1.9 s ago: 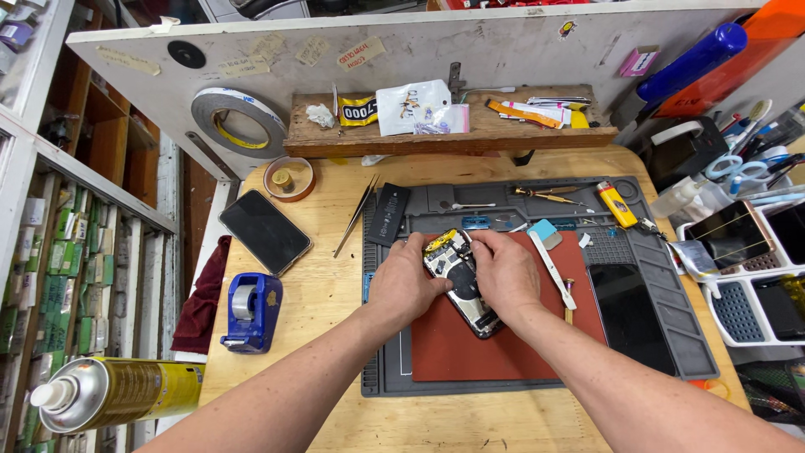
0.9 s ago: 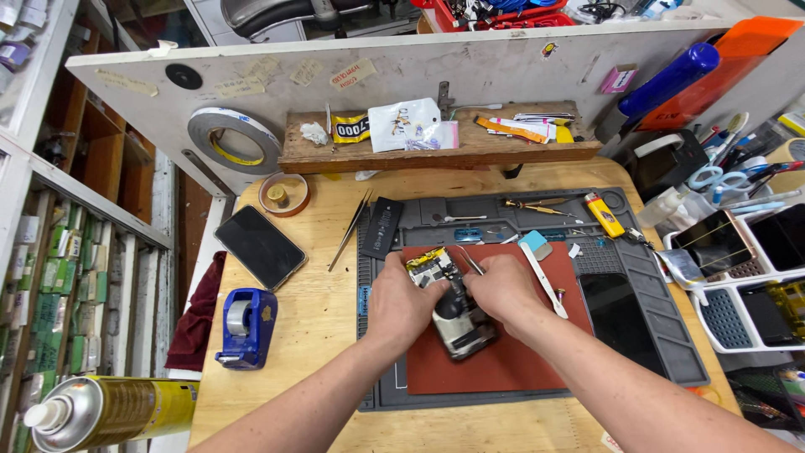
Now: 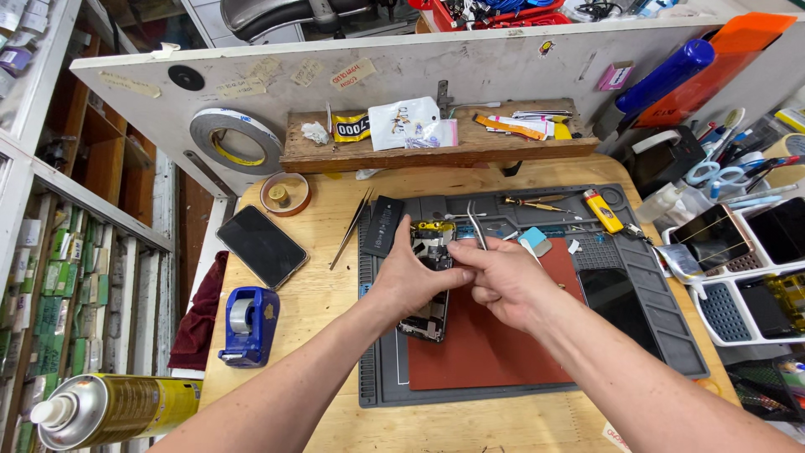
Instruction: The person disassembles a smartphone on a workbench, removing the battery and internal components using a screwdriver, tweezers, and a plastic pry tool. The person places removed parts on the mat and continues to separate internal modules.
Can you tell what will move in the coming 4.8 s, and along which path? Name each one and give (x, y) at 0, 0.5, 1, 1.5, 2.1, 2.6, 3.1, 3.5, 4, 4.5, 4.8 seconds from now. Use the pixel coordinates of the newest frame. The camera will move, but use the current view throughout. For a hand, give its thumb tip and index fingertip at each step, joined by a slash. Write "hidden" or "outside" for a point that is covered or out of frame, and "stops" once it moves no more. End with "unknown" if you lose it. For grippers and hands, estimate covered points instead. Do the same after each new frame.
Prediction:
opened smartphone chassis: (428, 281) (434, 292) (431, 291) (432, 290) (432, 290) (432, 293) (443, 294) (455, 302) (447, 290) stops
curved metal tweezers: (477, 228) (485, 234) (479, 218) (465, 227) (471, 225) (468, 223) (468, 219) (470, 223) (462, 227) (465, 234) (461, 234)
left hand: (466, 275)/(401, 219) (470, 284)/(430, 237) (469, 283)/(434, 245) (469, 283)/(435, 248) (470, 283)/(438, 247) (471, 286)/(435, 247) (483, 294)/(417, 240) (478, 302)/(418, 236) (428, 274)/(397, 239) (420, 273)/(400, 237) (419, 271)/(400, 236)
right hand: (461, 247)/(459, 248) (467, 243)/(468, 246) (468, 238)/(465, 241) (467, 238)/(467, 234) (466, 243)/(463, 247) (464, 241)/(465, 249) (478, 237)/(482, 233) (467, 237)/(464, 246) (457, 243)/(456, 249) (462, 247)/(460, 255) (455, 247)/(453, 255)

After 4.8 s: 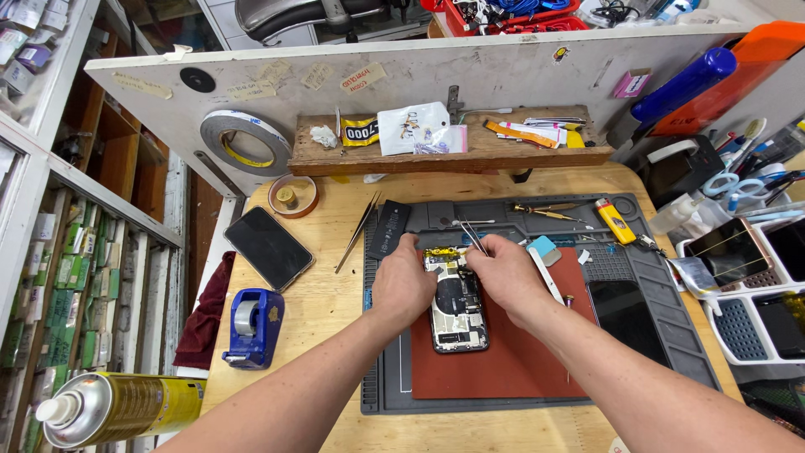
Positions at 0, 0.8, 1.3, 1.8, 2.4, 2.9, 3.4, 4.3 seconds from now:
curved metal tweezers: (474, 239) (485, 249) (486, 261) (475, 268) (473, 254) (488, 274) (511, 297) (511, 297)
gold precision screwdriver: (569, 305) (569, 305) (569, 305) (569, 305) (569, 305) (566, 324) (565, 341) (585, 291)
left hand: (430, 275)/(412, 240) (437, 263)/(409, 243) (448, 258)/(442, 227) (435, 251)/(430, 238) (433, 250)/(429, 248) (431, 252)/(428, 253) (417, 258)/(414, 258) (391, 237)/(368, 217)
right hand: (468, 252)/(466, 260) (471, 264)/(475, 270) (489, 271)/(493, 274) (474, 273)/(480, 265) (478, 259)/(482, 259) (508, 279)/(517, 275) (558, 299)/(582, 306) (578, 248)/(589, 241)

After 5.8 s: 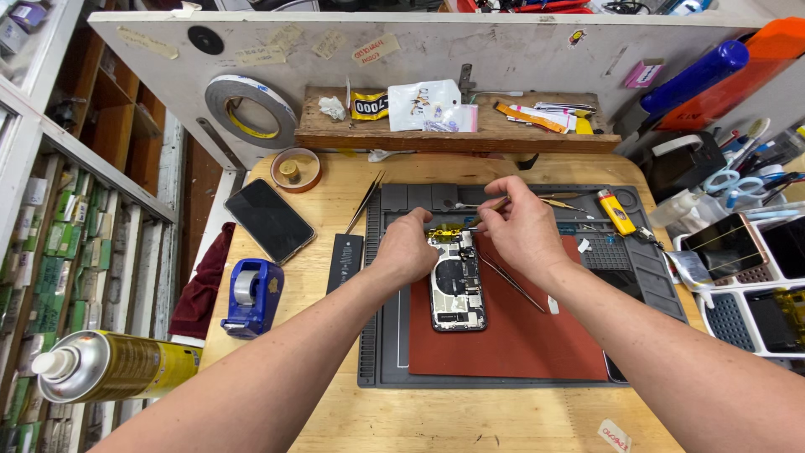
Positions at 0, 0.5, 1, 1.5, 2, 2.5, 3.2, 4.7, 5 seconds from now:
curved metal tweezers: (512, 284) (512, 284) (512, 284) (512, 284) (512, 284) (512, 284) (512, 284) (512, 284) (505, 268)
gold precision screwdriver: (492, 211) (460, 213) (461, 208) (462, 204) (462, 200) (478, 211) (458, 224) (565, 247) (578, 266)
left hand: (432, 252)/(424, 217) (429, 249)/(424, 221) (428, 254)/(424, 218) (431, 256)/(426, 219) (426, 248)/(424, 226) (429, 253)/(422, 233) (421, 240)/(420, 243) (429, 270)/(427, 264) (429, 271)/(427, 267)
right hand: (485, 211)/(489, 194) (459, 210)/(471, 200) (455, 212)/(459, 198) (468, 203)/(457, 194) (471, 211)/(458, 195) (488, 207)/(480, 192) (465, 216)/(465, 209) (568, 258)/(578, 249) (518, 287)/(516, 266)

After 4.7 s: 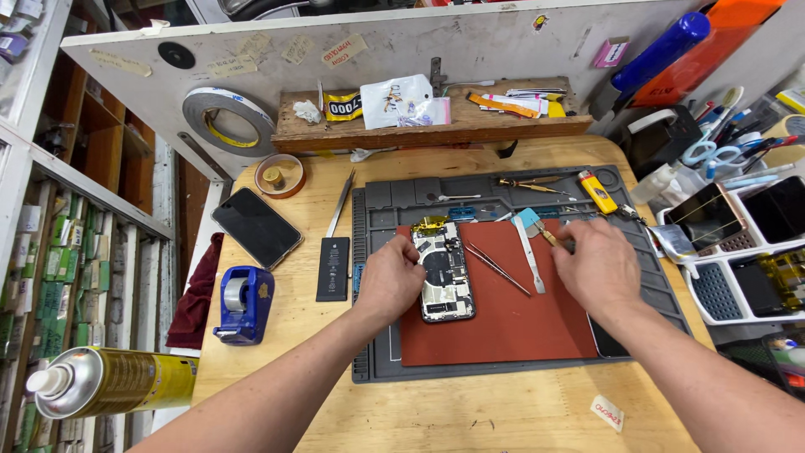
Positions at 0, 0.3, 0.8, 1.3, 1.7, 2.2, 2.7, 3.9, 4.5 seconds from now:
curved metal tweezers: (497, 269) (488, 260) (468, 243) (467, 251) (468, 247) (467, 248) (463, 247) (470, 249) (471, 249)
gold precision screwdriver: (548, 235) (560, 254) stops
right hand: (552, 246)/(562, 236) (504, 278)/(501, 257) (475, 250)/(473, 243) (480, 263)/(476, 247) (480, 260)/(475, 244) (481, 259)/(477, 246) (477, 255)/(473, 244) stops

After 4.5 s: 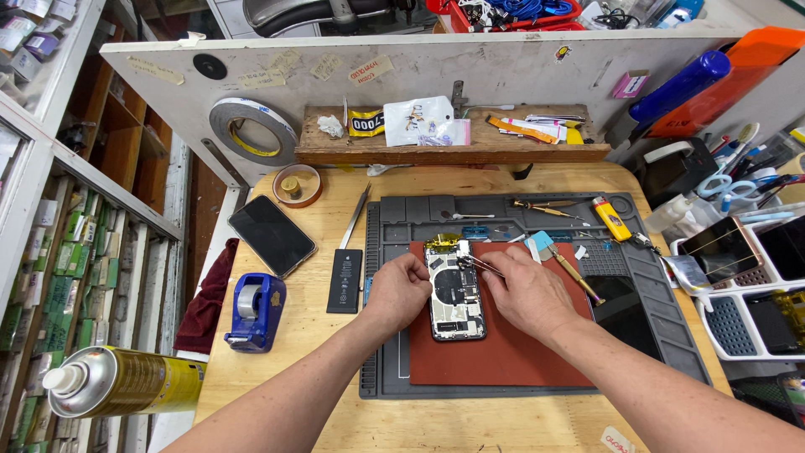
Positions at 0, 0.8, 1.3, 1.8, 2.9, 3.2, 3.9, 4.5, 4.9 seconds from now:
curved metal tweezers: (485, 266) (480, 246) (459, 257) (480, 256) (476, 251) (477, 252) (477, 256) stops
small silver shield plate: hidden hidden (445, 257) (383, 240) stops
left hand: (425, 285)/(426, 282) (426, 284)/(426, 281) (431, 258)/(431, 259) (381, 244)/(378, 250) (429, 285)/(422, 292) (432, 286)/(420, 289) (431, 287)/(421, 287) (429, 288)/(419, 290) (433, 294)/(423, 289)
right hand: (488, 276)/(485, 261) (495, 263)/(487, 246) (470, 265)/(458, 267) (488, 268)/(483, 271) (481, 257)/(482, 259) (482, 259)/(483, 261) (489, 258)/(478, 267) (488, 268)/(484, 272) (488, 266)/(481, 274)

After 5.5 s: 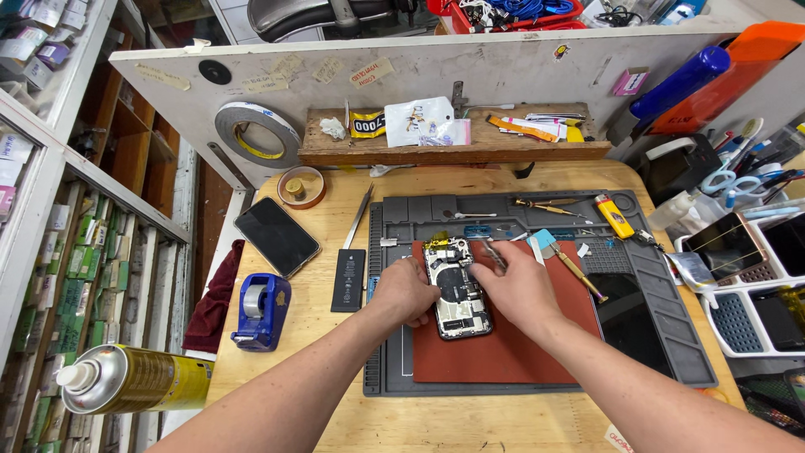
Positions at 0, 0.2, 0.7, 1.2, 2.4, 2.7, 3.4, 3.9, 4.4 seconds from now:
curved metal tweezers: (494, 257) (463, 250) (464, 237) (478, 218) (532, 238) (544, 254) (526, 257) (499, 237) (467, 233)
black dual camera module: hidden hidden hidden (453, 216) (372, 197) (389, 204) (393, 207) hidden hidden
left hand: (435, 295)/(424, 288) (437, 294)/(425, 287) (439, 292)/(424, 287) (457, 233)/(463, 239) (363, 201)/(366, 202) (384, 204)/(387, 204) (388, 208)/(384, 209) (390, 204)/(397, 198) (456, 196)/(451, 202)
right hand: (477, 268)/(485, 258) (460, 265)/(458, 244) (465, 247)/(469, 244) (465, 235)/(461, 233) (524, 253)/(517, 266) (543, 272)/(534, 282) (515, 267)/(506, 278) (502, 243)/(491, 250) (476, 245)/(468, 251)

